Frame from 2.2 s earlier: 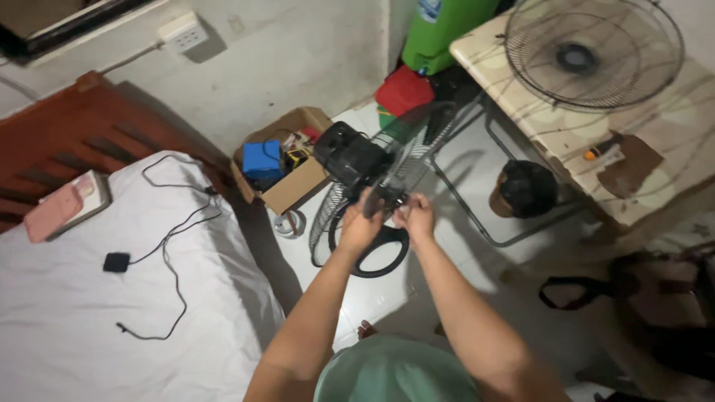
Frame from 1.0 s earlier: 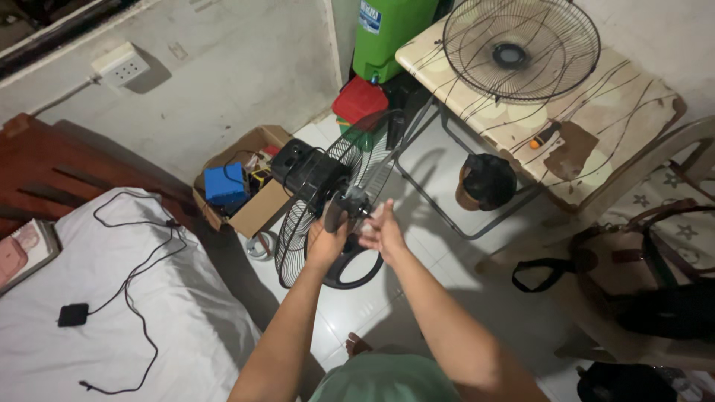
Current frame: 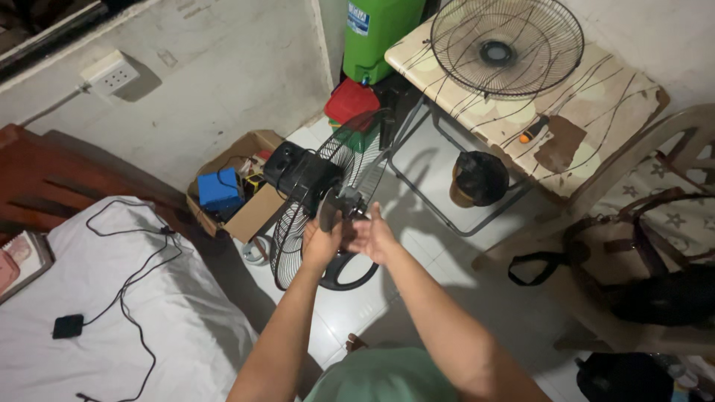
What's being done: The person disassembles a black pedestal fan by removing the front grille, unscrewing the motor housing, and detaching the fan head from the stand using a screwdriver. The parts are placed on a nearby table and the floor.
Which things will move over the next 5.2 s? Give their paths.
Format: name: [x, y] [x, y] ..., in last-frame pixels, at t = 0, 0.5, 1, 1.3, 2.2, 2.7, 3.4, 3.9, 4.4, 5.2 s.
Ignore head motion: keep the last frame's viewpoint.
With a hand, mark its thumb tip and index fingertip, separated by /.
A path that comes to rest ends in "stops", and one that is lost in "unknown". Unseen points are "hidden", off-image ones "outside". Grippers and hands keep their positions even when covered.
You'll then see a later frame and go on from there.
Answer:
gray three-blade fan propeller: [342, 203] [341, 208] [339, 208] [338, 208] [340, 205] [340, 206] [339, 213] [334, 220] [350, 227] [384, 251]
small black blade cap: [359, 213] [359, 215] [357, 213] [356, 214] [359, 215] [362, 211] [374, 220] hidden hidden hidden
left hand: [341, 219]/[326, 217] [340, 219]/[332, 210] [336, 221]/[325, 209] [336, 219]/[329, 218] [338, 217]/[331, 218] [341, 220]/[327, 222] [351, 226]/[330, 212] [354, 227]/[328, 222] [371, 230]/[346, 222] [393, 262]/[376, 248]
right hand: [377, 203]/[355, 219] [375, 205]/[359, 218] [380, 203]/[362, 217] [375, 203]/[357, 218] [374, 205]/[358, 220] [359, 213]/[363, 204] [370, 205]/[374, 197] [358, 207]/[352, 195] [351, 214]/[323, 212] [355, 207]/[320, 205]

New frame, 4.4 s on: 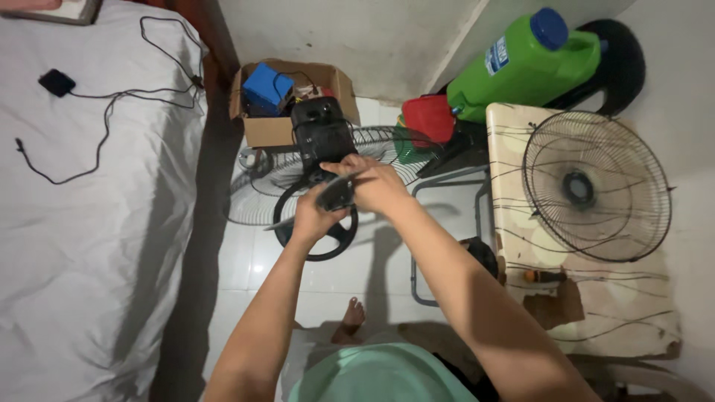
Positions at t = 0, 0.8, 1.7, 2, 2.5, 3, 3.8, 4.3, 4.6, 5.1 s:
gray three-blade fan propeller: [335, 194] [345, 236] [568, 154] [600, 127] [585, 142] [587, 158] stops
small black blade cap: hidden hidden [606, 219] [595, 194] [569, 192] [585, 191] stops
black wire rear fan grille: [327, 173] [327, 173] [327, 173] [327, 173] [327, 173] [327, 173] [342, 154] [335, 153] [331, 156] [330, 159]
black plastic grille lock ring: hidden [331, 170] hidden hidden hidden hidden [341, 154] [333, 151] stops
left hand: [349, 210]/[335, 187] [345, 249]/[341, 228] [531, 161]/[553, 143] [588, 138]/[602, 128] [577, 151]/[586, 143] [485, 186]/[493, 172] [356, 152]/[335, 160] [352, 148]/[326, 159] [343, 147]/[328, 155] [332, 153]/[342, 154]
right hand: [344, 185]/[324, 164] [353, 182]/[326, 156] [627, 222]/[615, 212] [600, 195]/[601, 189] [574, 196]/[574, 186] [504, 178]/[500, 169] [378, 129]/[371, 104] [373, 124]/[355, 109] stops

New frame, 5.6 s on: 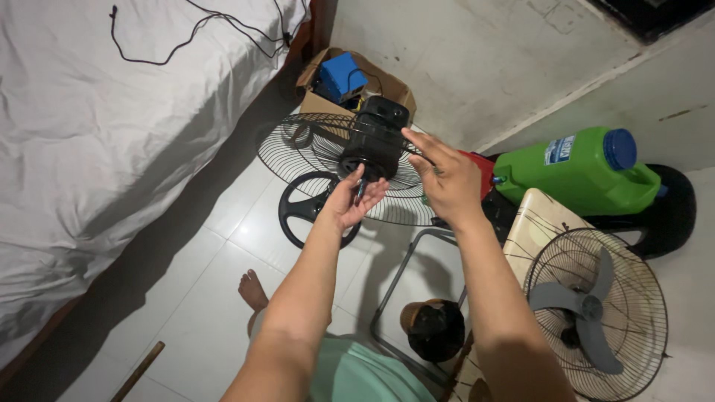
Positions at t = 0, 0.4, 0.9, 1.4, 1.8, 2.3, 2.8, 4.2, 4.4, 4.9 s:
left hand: [359, 166]/[377, 179] [361, 165]/[374, 174] [374, 169]/[358, 172] [364, 170]/[354, 173] [344, 182]/[353, 181] [373, 173]/[353, 174] [360, 162]/[346, 159] [361, 170]/[336, 163] [359, 167]/[339, 161] [344, 159]/[343, 172]
right hand: [405, 158]/[406, 132] [405, 156]/[407, 131] [407, 156]/[408, 132] [407, 155]/[406, 132] [410, 158]/[410, 133] [392, 156]/[390, 121] [381, 157]/[375, 122] [376, 156]/[370, 126] stops

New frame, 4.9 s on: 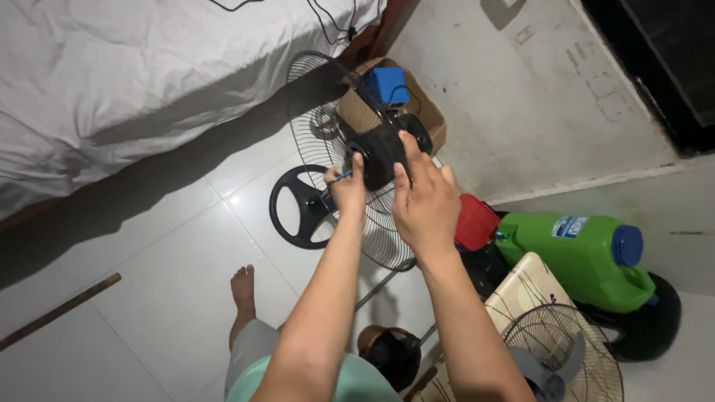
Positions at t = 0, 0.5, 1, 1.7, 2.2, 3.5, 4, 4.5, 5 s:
black wire rear fan grille: [355, 162] [354, 162] [356, 164] [356, 164] [359, 164] [367, 194] [341, 215] [359, 227] [478, 369]
black plastic grille lock ring: [355, 163] [356, 165] [354, 171] [341, 196] [339, 194] [335, 171] [322, 169] [379, 181] [521, 341]
left hand: [357, 158]/[351, 171] [352, 158]/[358, 169] [369, 176]/[355, 180] [360, 206]/[341, 190] [359, 204]/[342, 188] [348, 164]/[349, 162] [337, 172]/[345, 161] [392, 188]/[400, 179] [522, 338]/[533, 326]
right hand: [396, 164]/[403, 131] [397, 168]/[404, 134] [400, 165]/[405, 132] [404, 161]/[409, 128] [402, 160]/[407, 128] [429, 222]/[421, 166] [426, 262]/[444, 236] [457, 335]/[466, 319] outside

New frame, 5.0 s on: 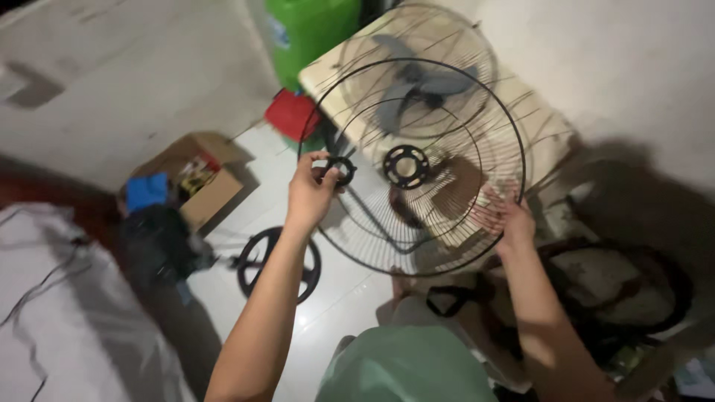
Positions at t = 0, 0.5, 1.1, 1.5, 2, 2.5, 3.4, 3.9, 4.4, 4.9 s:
black wire rear fan grille: [406, 166] [438, 98] [429, 93] [424, 74] [430, 107] stops
black plastic grille lock ring: [337, 171] [405, 106] [417, 115] [424, 134] stops
black fan motor on pedestal stand: [160, 243] [160, 243] [160, 243] [160, 243] [160, 243] [160, 243] [160, 243] [197, 252] [209, 255] [212, 256]
black fan power cord: [244, 271] [244, 271] [244, 271] [244, 271] [244, 271] [244, 271] [253, 277] [228, 248] [234, 246] [224, 244]
left hand: [333, 171]/[326, 157] [403, 108]/[393, 106] [416, 115]/[407, 114] [398, 111]/[394, 107] [288, 185]/[283, 177] [218, 304]/[211, 295] [208, 294]/[194, 292] [204, 285]/[189, 269] [223, 286]/[207, 271] [214, 276]/[198, 266]
right hand: [507, 194]/[504, 183] [507, 132]/[513, 131] [499, 114]/[506, 110] [482, 112]/[498, 88] [343, 175]/[334, 171] [260, 282]/[251, 272] [252, 269]/[255, 268] [232, 261]/[234, 249] [235, 265]/[240, 252] [240, 251]/[250, 248]

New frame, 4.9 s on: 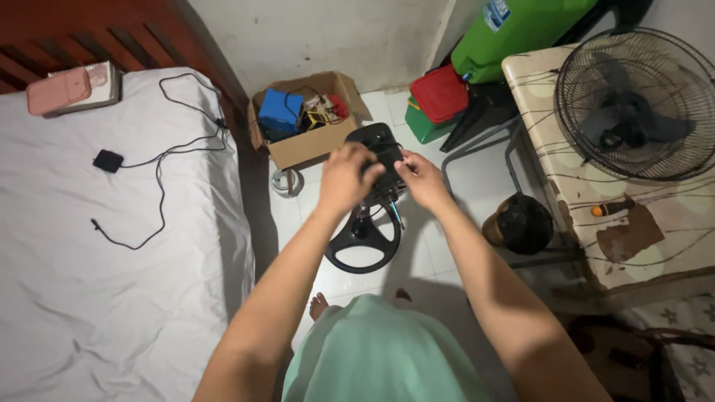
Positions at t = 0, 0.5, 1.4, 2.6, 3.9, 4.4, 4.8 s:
black fan motor on pedestal stand: [377, 156] [385, 158] [381, 159] [397, 150] [401, 133] stops
black fan power cord: [393, 151] [397, 152] [382, 146] [432, 153] [424, 116] [486, 110] [549, 221]
left hand: [381, 174]/[371, 158] [372, 156]/[377, 138] [353, 161]/[355, 154] [440, 179]/[426, 161] [379, 124]/[379, 120] [429, 105]/[430, 96] [503, 228]/[498, 225]
right hand: [395, 165]/[400, 168] [407, 161]/[409, 161] [412, 161]/[413, 159] [426, 183]/[430, 144] [458, 121]/[464, 115] [526, 136]/[531, 137] [571, 230]/[573, 210]

